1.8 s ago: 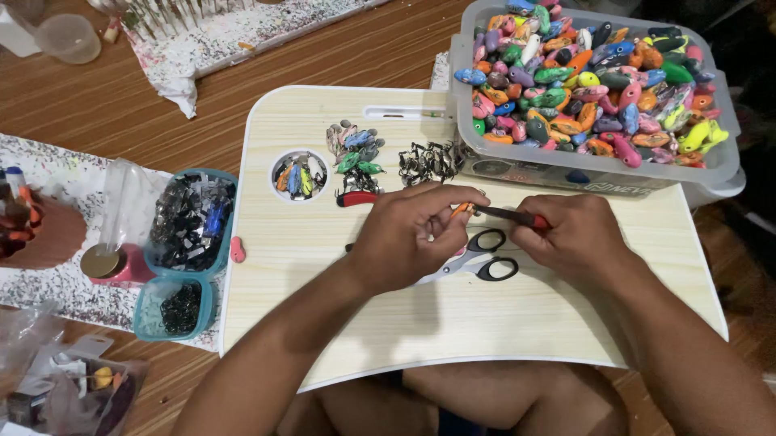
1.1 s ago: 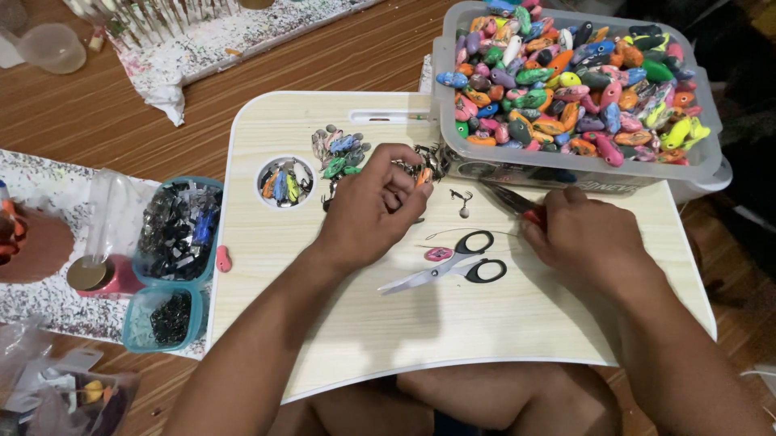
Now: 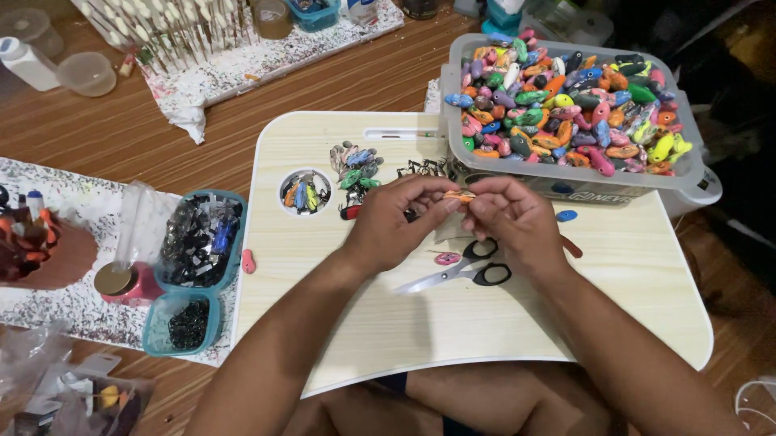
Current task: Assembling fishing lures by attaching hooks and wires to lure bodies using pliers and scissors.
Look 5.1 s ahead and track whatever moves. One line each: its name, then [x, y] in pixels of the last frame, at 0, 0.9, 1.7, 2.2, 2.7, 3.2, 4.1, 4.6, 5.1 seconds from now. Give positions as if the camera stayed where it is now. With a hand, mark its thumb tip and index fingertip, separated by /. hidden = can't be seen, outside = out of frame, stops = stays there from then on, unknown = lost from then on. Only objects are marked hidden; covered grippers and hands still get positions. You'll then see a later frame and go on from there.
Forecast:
orange lure with hook: [458, 196] [457, 199] [458, 202] [461, 204] [370, 141] [340, 156] [337, 167] stops
thin metal wire: [449, 236] [449, 236] [449, 236] [449, 236] [449, 236] [449, 236] [439, 240] [433, 242] [473, 212]
left hand: [454, 208]/[455, 186] [451, 208]/[459, 186] [452, 213]/[453, 195] [450, 215]/[451, 194] [369, 150]/[362, 138] [341, 163]/[330, 168] [417, 210]/[416, 207] [401, 199]/[409, 193] [407, 206]/[408, 201]
right hand: [477, 205]/[475, 184] [472, 212]/[476, 191] [466, 216]/[473, 202] [464, 218]/[477, 189] [476, 203]/[485, 180] [475, 209]/[476, 195] [443, 249]/[445, 243] [433, 247]/[436, 240] [476, 211]/[476, 208]

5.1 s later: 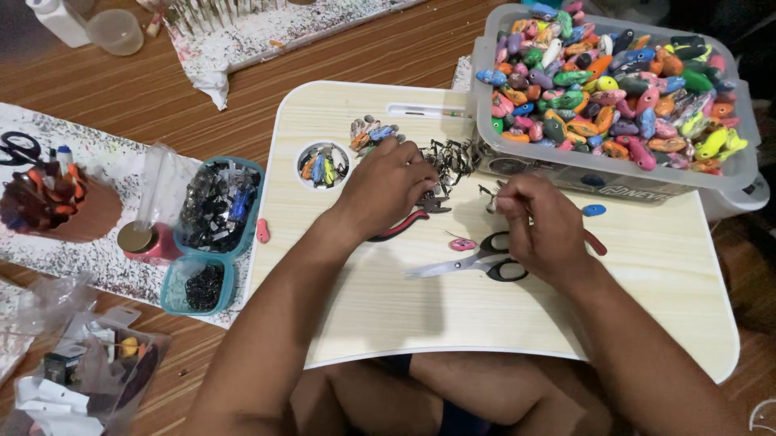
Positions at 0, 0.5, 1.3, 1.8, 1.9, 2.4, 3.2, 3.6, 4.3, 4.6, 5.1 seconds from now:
thin metal wire: [498, 196] [500, 188] [483, 191] [483, 191] [483, 190] [487, 200] [507, 183] [519, 196] [495, 204] [489, 198] [499, 193]
dark fishing hook with spinner blade: hidden hidden [451, 200] [447, 201] [447, 204] [476, 203] [486, 198] [480, 190] [481, 190] [484, 213] [493, 200]
left hand: [429, 185]/[430, 181] [434, 172]/[427, 170] [442, 162]/[450, 154] [454, 198]/[446, 194] [456, 200]/[445, 197] [475, 202]/[473, 202] [479, 204]/[484, 185] [470, 191]/[475, 165] [469, 187]/[477, 169] [479, 215]/[485, 159] [491, 210]/[489, 187]
right hand: [502, 195]/[502, 192] [500, 189]/[501, 179] [484, 196]/[482, 181] [482, 198]/[480, 183] [482, 199]/[481, 184] [478, 205]/[485, 197] [530, 192]/[508, 182] [568, 222]/[550, 205] [536, 238]/[521, 228] [498, 225]/[485, 218] [503, 200]/[501, 186]

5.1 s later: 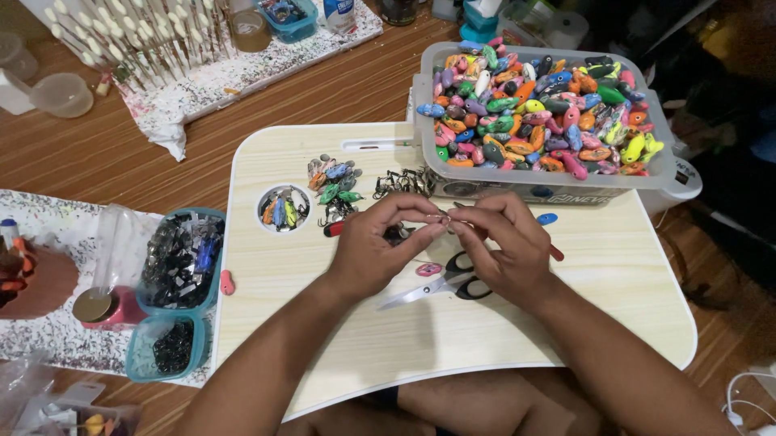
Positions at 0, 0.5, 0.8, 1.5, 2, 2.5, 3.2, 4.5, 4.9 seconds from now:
thin metal wire: [446, 218] [443, 229] [446, 221] [508, 185] [610, 139] [607, 142] [497, 188] [551, 153] [608, 129]
dark fishing hook with spinner blade: [445, 224] [439, 242] [445, 230] [515, 197] hidden hidden hidden hidden hidden
green lure body: hidden hidden hidden hidden hidden [510, 86] [418, 178] [411, 170] [519, 101]
left hand: [443, 234]/[439, 211] [437, 232]/[439, 230] [447, 240]/[446, 223] [437, 214]/[432, 180] [513, 120]/[526, 96] [515, 96]/[516, 77] [424, 193]/[415, 164] [416, 181]/[411, 157] [522, 115]/[531, 83]
right hand: [455, 222]/[451, 209] [454, 233]/[452, 226] [458, 227]/[456, 222] [511, 198]/[520, 192] [613, 146]/[610, 140] [611, 150]/[604, 140] [504, 196]/[496, 190] [558, 168]/[547, 159] [626, 142]/[611, 130]

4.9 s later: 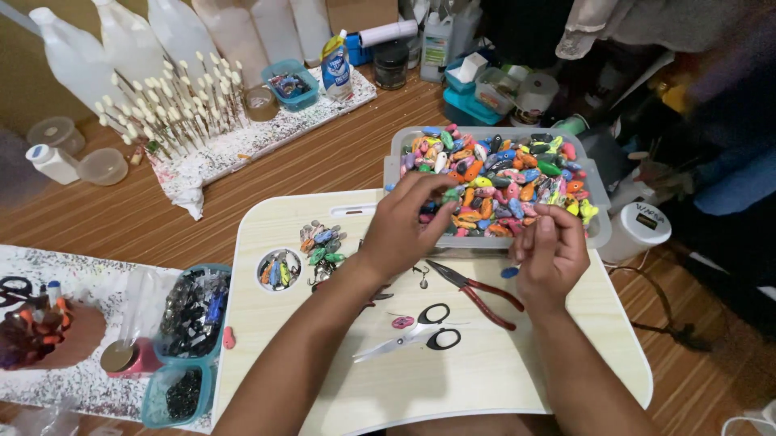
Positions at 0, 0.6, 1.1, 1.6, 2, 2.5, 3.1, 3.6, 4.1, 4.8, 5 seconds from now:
green lure body: [450, 195] [473, 197] [472, 195] hidden hidden hidden hidden hidden hidden hidden hidden
left hand: [455, 204]/[458, 181] [488, 192]/[493, 170] [484, 193]/[485, 182] [521, 215]/[542, 187] [512, 202]/[500, 191] [497, 195]/[523, 182] [493, 188]/[500, 178] [479, 188]/[497, 179] [486, 191]/[491, 186] [487, 184]/[485, 181] [480, 175]/[480, 170]
right hand: [550, 218]/[539, 207] [591, 202]/[580, 193] [580, 219]/[572, 208] [611, 218]/[602, 207] [615, 216]/[608, 206] [620, 215]/[612, 203] [619, 217]/[608, 207] [633, 213]/[624, 202] [629, 209]/[621, 197] [613, 212]/[606, 199] [614, 213]/[607, 201]

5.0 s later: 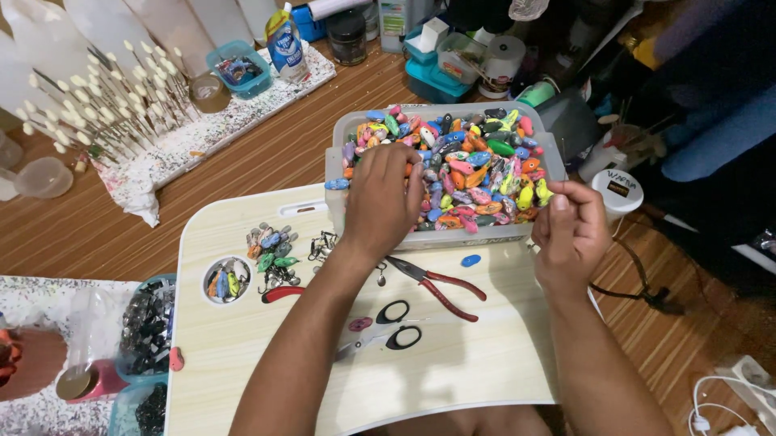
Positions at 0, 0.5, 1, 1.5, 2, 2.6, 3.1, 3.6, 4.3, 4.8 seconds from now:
yellow-orange lure body: hidden hidden hidden hidden hidden hidden [419, 187] [409, 165] [405, 158] [412, 160]
left hand: [418, 166]/[418, 161] [399, 160]/[406, 154] [434, 189]/[430, 164] [403, 168]/[412, 162] [421, 199]/[436, 163] [411, 171]/[415, 153] [427, 196]/[426, 169] [413, 171]/[422, 146] [410, 166]/[413, 143] [422, 173]/[412, 143]
right hand: [563, 197]/[557, 183] [561, 198]/[554, 185] [557, 198]/[549, 184] [554, 198]/[547, 185] [553, 199]/[544, 185] [554, 199]/[546, 185] [553, 199]/[546, 187] stops

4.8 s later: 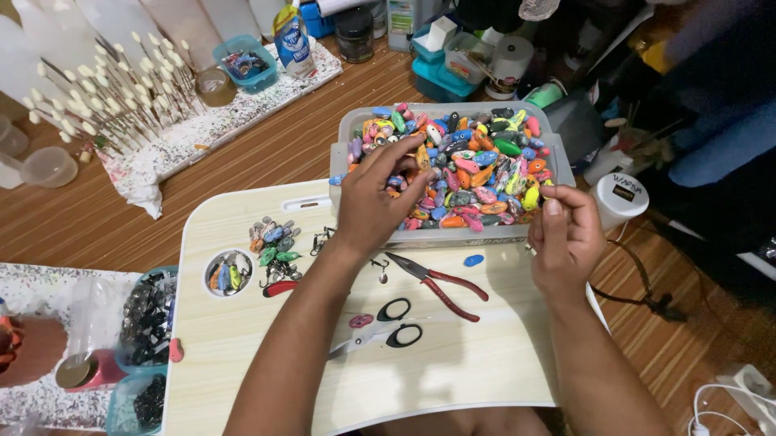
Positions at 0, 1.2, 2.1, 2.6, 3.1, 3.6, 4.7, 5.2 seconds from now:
thin metal wire: hidden [396, 252] [374, 266] [367, 293] hidden hidden hidden hidden
dark fishing hook with spinner blade: [531, 248] hidden [379, 281] [371, 301] hidden hidden [358, 300] [358, 302]
yellow-orange lure body: [422, 159] [335, 276] [349, 284] [362, 292] [355, 295] [350, 291] stops
left hand: [431, 171]/[423, 141] [338, 284]/[336, 269] [352, 304]/[347, 270] [351, 292]/[350, 275] [350, 289]/[348, 274] [352, 291]/[346, 275] [349, 298]/[354, 278] [360, 296]/[355, 269]
right hand: [556, 202]/[550, 188] [400, 262]/[395, 254] [383, 275]/[377, 264] [366, 297]/[371, 290] [353, 305]/[365, 304] stops

